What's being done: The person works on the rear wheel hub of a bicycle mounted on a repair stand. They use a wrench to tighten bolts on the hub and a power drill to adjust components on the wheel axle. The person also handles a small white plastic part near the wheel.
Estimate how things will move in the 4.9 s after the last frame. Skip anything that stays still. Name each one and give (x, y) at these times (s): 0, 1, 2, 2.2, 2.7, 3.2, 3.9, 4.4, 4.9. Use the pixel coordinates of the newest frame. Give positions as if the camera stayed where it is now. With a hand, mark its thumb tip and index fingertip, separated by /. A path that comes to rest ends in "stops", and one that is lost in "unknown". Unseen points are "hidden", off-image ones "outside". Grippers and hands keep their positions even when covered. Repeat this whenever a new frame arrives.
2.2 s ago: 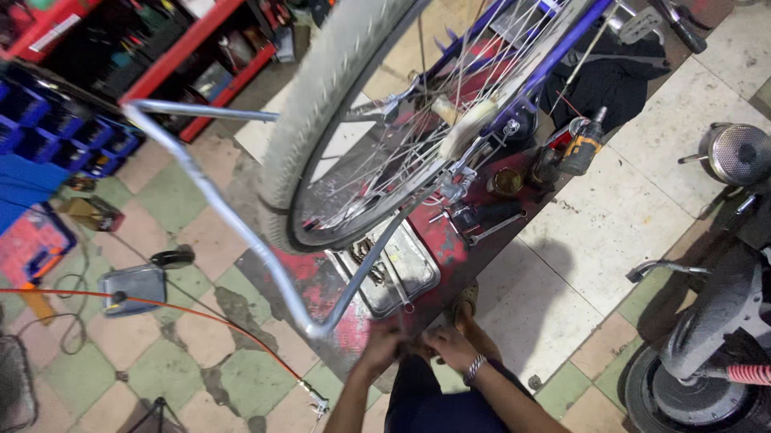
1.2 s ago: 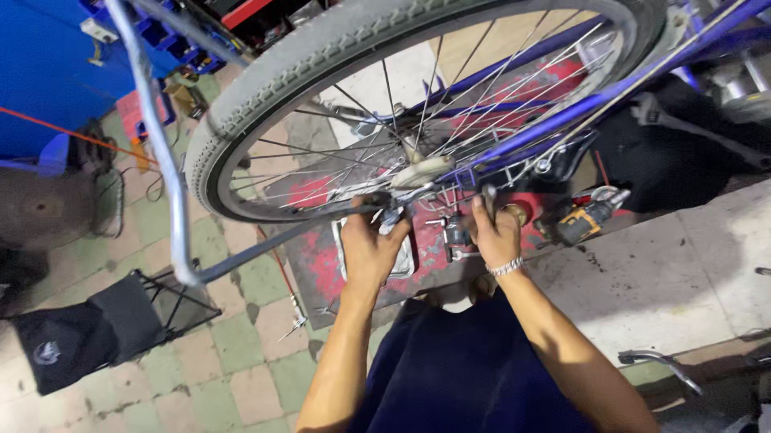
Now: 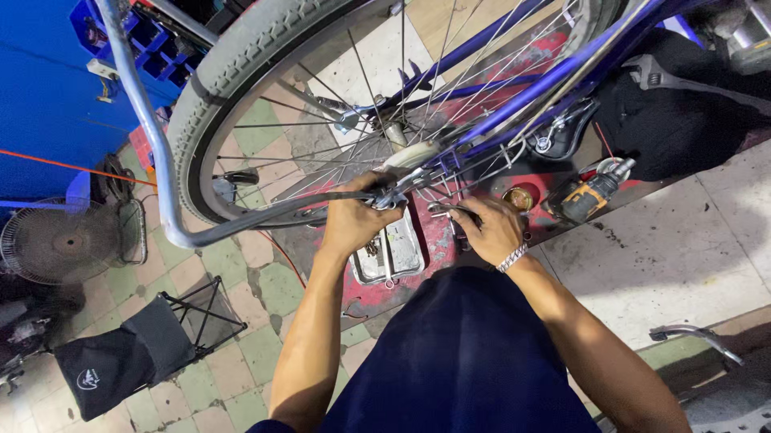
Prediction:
dark steel ratcheting wrench: (455, 210) hidden (452, 186) (443, 183) (445, 183) (447, 183) (451, 178) stops
left hand: (399, 211)/(391, 180) (404, 213)/(393, 181) (400, 206)/(359, 184) (399, 203)/(357, 182) (408, 199)/(366, 184) (406, 201)/(357, 182) stops
right hand: (455, 211)/(464, 207) (414, 206)/(388, 215) (456, 189)/(462, 177) (444, 185)/(456, 176) (414, 207)/(411, 212) (452, 191)/(458, 179) (446, 186)/(473, 168) (456, 185)/(470, 180) (412, 217)/(402, 219)

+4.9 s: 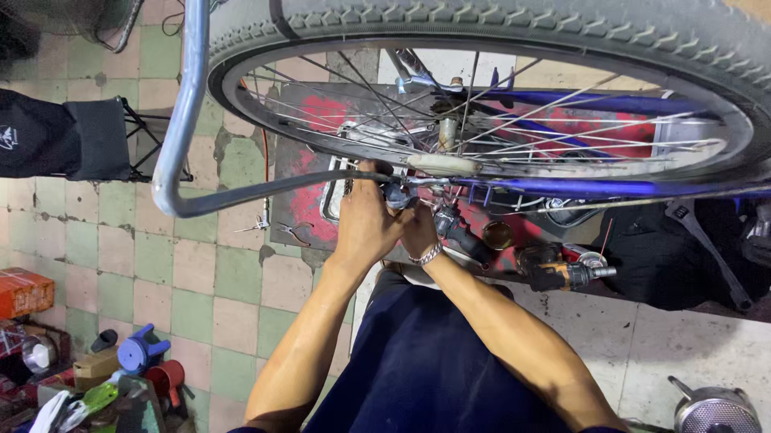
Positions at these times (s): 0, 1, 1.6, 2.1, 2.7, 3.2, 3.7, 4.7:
dark steel ratcheting wrench: (460, 202) (463, 205) (452, 206) (464, 206) (455, 201) (428, 204) (455, 210) hidden
right hand: (401, 207)/(390, 202) (458, 209)/(477, 206) (455, 213)/(457, 209) (458, 211)/(474, 207) (459, 207)/(464, 205) (395, 209)/(384, 202) (462, 219)/(471, 214) (408, 214)/(404, 199)

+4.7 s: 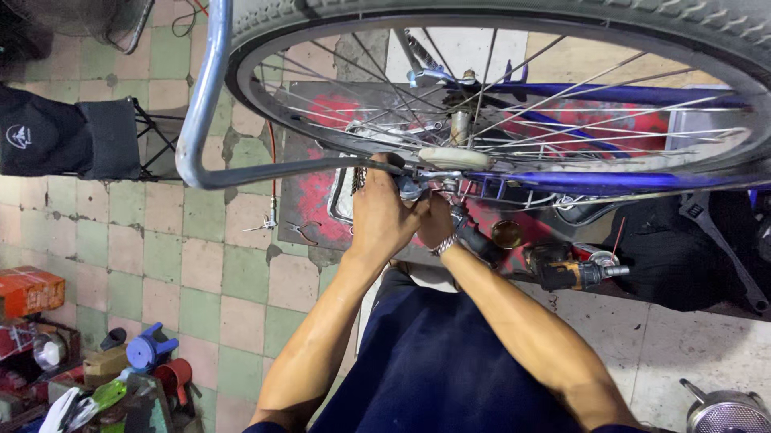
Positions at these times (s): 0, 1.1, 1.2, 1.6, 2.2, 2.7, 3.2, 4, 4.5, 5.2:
right hand: (412, 209)/(408, 195) (476, 213)/(487, 202) (479, 214)/(488, 201) (478, 201)/(488, 194) (410, 206)/(407, 202) (390, 215)/(386, 192) (477, 213)/(486, 202) (482, 210)/(495, 204) (411, 206)/(416, 196) (431, 235)/(435, 220)

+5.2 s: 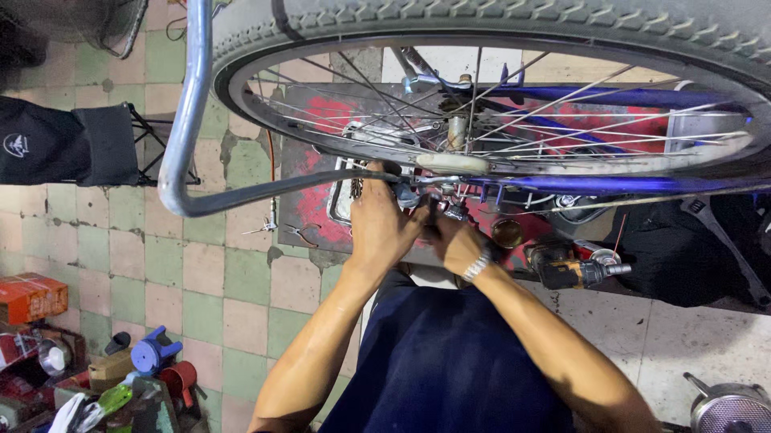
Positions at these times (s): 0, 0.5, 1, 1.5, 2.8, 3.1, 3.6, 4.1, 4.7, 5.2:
left hand: (425, 205)/(381, 161) (425, 203)/(394, 171) (429, 205)/(391, 166) (433, 211)/(386, 164) (429, 207)/(395, 167) (431, 207)/(396, 168) (432, 207)/(397, 169) (424, 202)/(401, 167) (430, 213)/(409, 168) (377, 256)/(374, 232)
right hand: (431, 238)/(435, 223) (498, 224)/(503, 215) (496, 218)/(511, 214) (406, 201)/(390, 190) (500, 222)/(510, 216) (503, 216)/(519, 211) (441, 216)/(446, 199) (384, 218)/(381, 196) (398, 219)/(392, 208) (404, 262)/(409, 259)

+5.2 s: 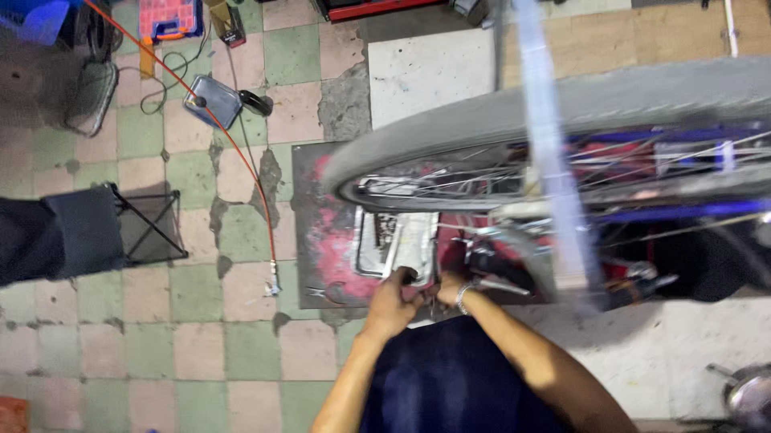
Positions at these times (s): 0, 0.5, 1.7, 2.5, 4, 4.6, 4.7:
dark steel ratcheting wrench: hidden (408, 283) hidden hidden (350, 199) stops
long silver combination wrench: (393, 250) (393, 250) (393, 250) (393, 250) (374, 221) (360, 242) (360, 242)
left hand: (423, 295)/(413, 271) (358, 320)/(352, 300) (455, 291)/(446, 272) (421, 293)/(412, 289) (393, 255)/(382, 248) (405, 251)/(404, 244) (414, 251)/(415, 246)
right hand: (427, 292)/(429, 288) (408, 293)/(405, 293) (585, 232)/(576, 229) (463, 290)/(470, 261) (431, 219)/(436, 213) stops

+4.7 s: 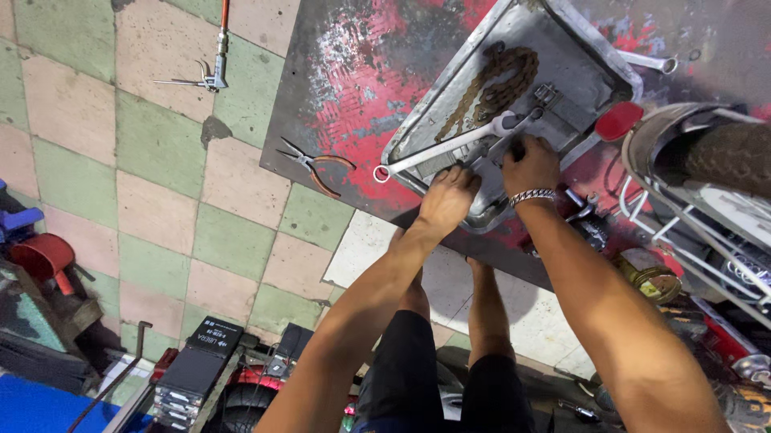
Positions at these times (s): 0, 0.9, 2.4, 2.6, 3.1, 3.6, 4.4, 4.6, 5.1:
small silver wrench: hidden hidden (574, 280) (572, 263) (569, 234) (556, 254) (657, 331) (694, 359) outside
left hand: (470, 192)/(474, 185) (469, 159)/(468, 154) (571, 306)/(573, 267) (563, 243)/(552, 238) (567, 245)/(570, 232) (571, 248)/(573, 243) (606, 383)/(640, 328) (653, 423)/(678, 382) outside
right hand: (510, 149)/(519, 144) (508, 177)/(521, 171) (663, 371)/(643, 352) (662, 353)/(651, 335) outside (657, 301)/(648, 299) (705, 287)/(684, 294) (702, 294)/(690, 300) (698, 298)/(681, 290)

